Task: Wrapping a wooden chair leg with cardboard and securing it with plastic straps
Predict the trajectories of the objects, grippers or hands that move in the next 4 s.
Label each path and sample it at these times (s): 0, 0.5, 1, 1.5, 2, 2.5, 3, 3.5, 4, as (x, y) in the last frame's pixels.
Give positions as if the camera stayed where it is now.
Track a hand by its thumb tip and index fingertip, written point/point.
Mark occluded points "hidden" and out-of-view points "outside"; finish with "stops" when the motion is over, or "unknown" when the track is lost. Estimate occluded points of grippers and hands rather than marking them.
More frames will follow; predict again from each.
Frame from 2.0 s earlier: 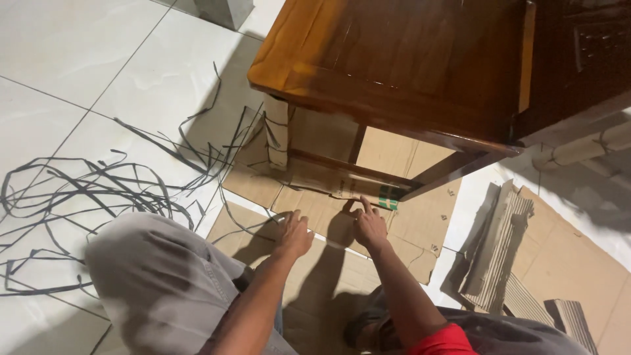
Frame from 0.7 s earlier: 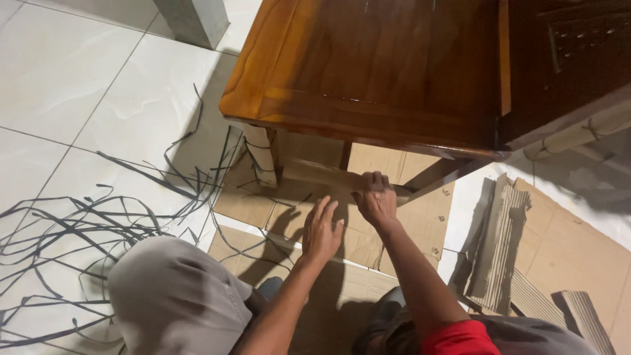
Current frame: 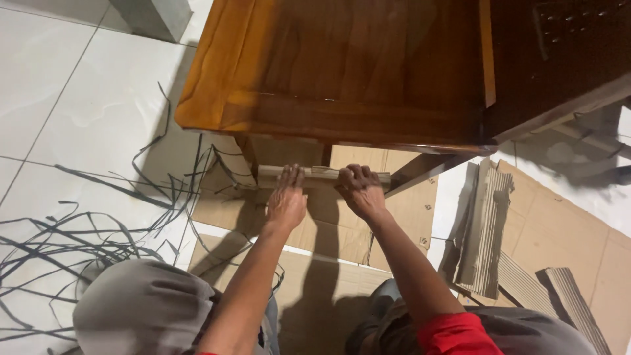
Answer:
brown cardboard strip with green print: (324, 177) (328, 174) (329, 174) (328, 173) (328, 171) stops
left hand: (304, 197)/(302, 169) (315, 192)/(314, 169) (315, 195)/(314, 168) (315, 199)/(314, 170) (318, 202)/(315, 169) (306, 192)/(306, 160) (302, 183)/(314, 160) (304, 181)/(309, 174) (310, 194)/(312, 167)
right hand: (339, 187)/(343, 177) (349, 187)/(344, 171) (347, 185)/(348, 176) (348, 185)/(350, 179) (350, 184)/(350, 176) stops

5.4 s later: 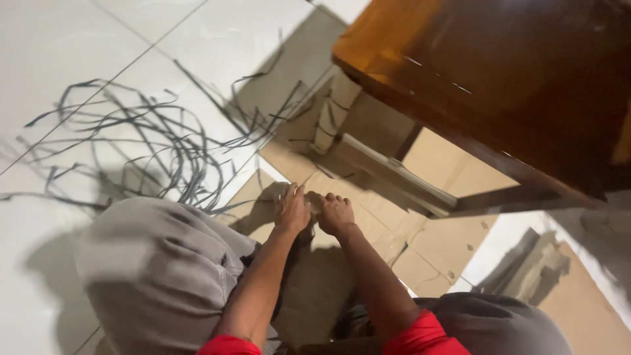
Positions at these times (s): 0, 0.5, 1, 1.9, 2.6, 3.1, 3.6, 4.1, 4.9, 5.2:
tangle of black plastic straps: (138, 143) (138, 143) (138, 143) (138, 143) (138, 143) (138, 143) (164, 156) (153, 158) (148, 166) (147, 167)
left hand: (307, 205)/(303, 189) (296, 215)/(288, 211) (296, 215)/(290, 212) (296, 217)/(290, 212) (277, 198)/(270, 191) (238, 193)/(220, 174) (215, 197)/(214, 198) (190, 209)/(167, 208) (191, 222)/(192, 226) (189, 228)/(174, 234)
right hand: (319, 218)/(323, 202) (308, 229)/(308, 207) (318, 218)/(319, 206) (316, 198)/(318, 173) (314, 200)/(305, 183) (312, 216)/(304, 195) (310, 214)/(305, 196) (312, 217)/(309, 198) (314, 210)/(313, 199) (310, 207)/(306, 199)

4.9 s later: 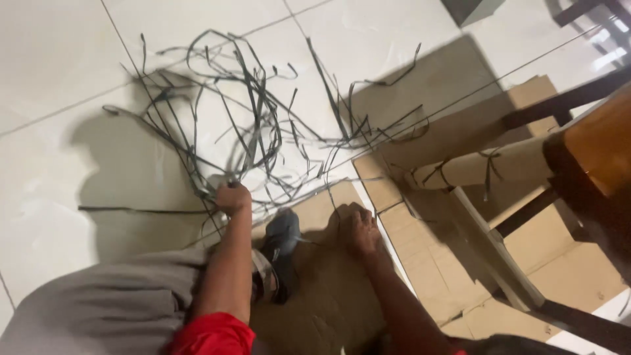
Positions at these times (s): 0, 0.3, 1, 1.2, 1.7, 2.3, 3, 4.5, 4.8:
tangle of black plastic straps: (225, 113) (223, 114) (216, 135) (213, 133) (215, 134) (209, 138) (228, 144) (265, 118) (265, 118)
single black plastic strap: hidden hidden hidden hidden (269, 183) (277, 183) (358, 199) (440, 288) (453, 290)
left hand: (236, 181)/(235, 185) (232, 186)/(216, 185) (245, 224)/(240, 201) (236, 222)/(233, 209) (231, 215)/(226, 216) (225, 213)/(221, 217) (260, 198)/(252, 201) (450, 280)/(448, 278) (462, 260)/(458, 256)
right hand: (351, 227)/(355, 216) (349, 223)/(349, 213) (272, 218)/(304, 175) (264, 219)/(284, 178) (276, 204)/(279, 199) (285, 201)/(288, 200) (366, 206)/(360, 203) (438, 283)/(432, 282) (452, 304)/(444, 301)

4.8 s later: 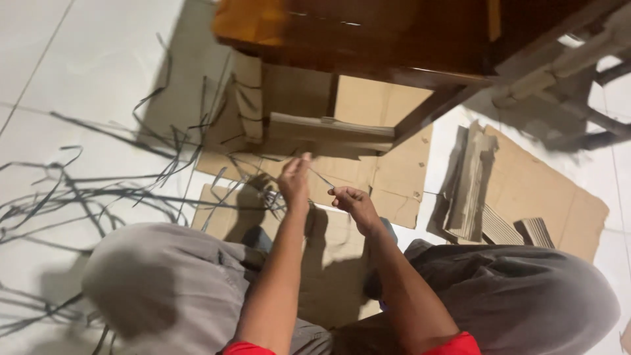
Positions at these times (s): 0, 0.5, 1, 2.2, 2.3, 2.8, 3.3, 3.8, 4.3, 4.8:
single black plastic strap: (325, 181) (337, 177) (350, 173) (308, 194) (307, 193) (304, 195) (302, 195) (295, 197) (285, 192) (283, 193)
left hand: (309, 158)/(307, 157) (309, 142)/(311, 145) (351, 155)/(351, 157) (255, 201)/(248, 188) (252, 203)/(248, 196) (235, 188)/(233, 188) (232, 182)/(229, 183) (260, 185)/(258, 184) (263, 190)/(262, 188) (253, 180)/(254, 183)
right hand: (335, 189)/(331, 193) (363, 200)/(362, 203) (353, 174)/(351, 167) (312, 185)/(311, 200) (310, 187)/(310, 201) (311, 184)/(309, 197) (308, 184)/(306, 196) (295, 176)/(300, 171) (296, 184)/(296, 189) (301, 184)/(299, 190)

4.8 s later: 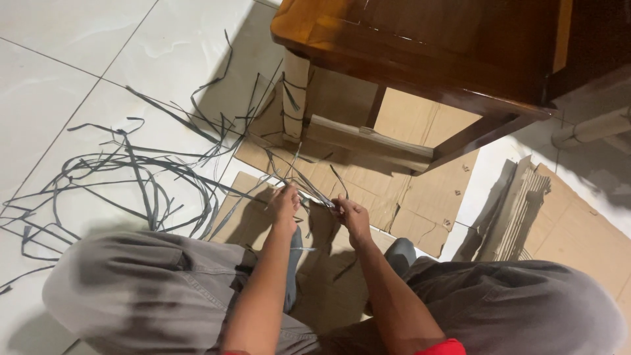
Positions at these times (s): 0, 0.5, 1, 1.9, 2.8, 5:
brown cardboard strip with green print: (369, 143) (369, 143) (369, 143) (369, 143) (369, 143) (349, 155)
single black plastic strap: (320, 202) (316, 202) (315, 202) (316, 203) (344, 194) (393, 175)
left hand: (293, 185)/(294, 189) (290, 181)/(292, 181) (281, 177)/(280, 182) (298, 174)/(297, 181) (342, 187)/(342, 194) (387, 174)/(385, 165)
right hand: (339, 197)/(335, 201) (328, 211)/(328, 213) (338, 204)/(342, 213) (330, 190)/(328, 200) (349, 192)/(343, 190) (404, 165)/(403, 169)

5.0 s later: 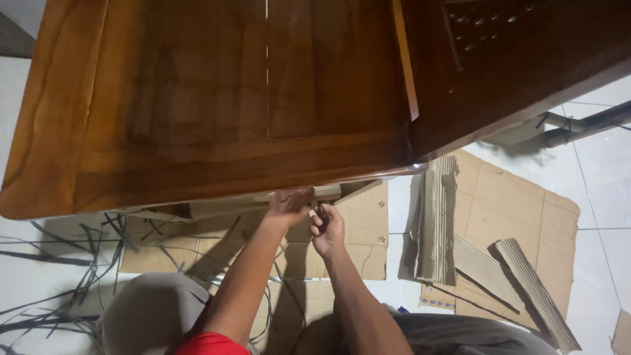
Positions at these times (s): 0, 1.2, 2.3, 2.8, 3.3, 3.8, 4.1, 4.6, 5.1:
single black plastic strap: (318, 210) (318, 211) (328, 214) (325, 213) (322, 212) (316, 209) (318, 200) (321, 204) (322, 195)
left hand: (314, 207)/(310, 194) (317, 194)/(308, 194) (322, 187)/(307, 190) (314, 197)/(314, 189) (317, 196)/(313, 191) (316, 191)/(308, 187) (315, 186)/(305, 186) (292, 176)/(310, 171) (296, 179)/(311, 177)
right hand: (323, 203)/(324, 207) (321, 194)/(324, 208) (318, 182)/(314, 183) (322, 185)/(318, 183) (326, 205)/(330, 199) (315, 202)/(316, 201) (317, 205)/(314, 211) (323, 214)/(321, 219) (322, 195)/(324, 194)

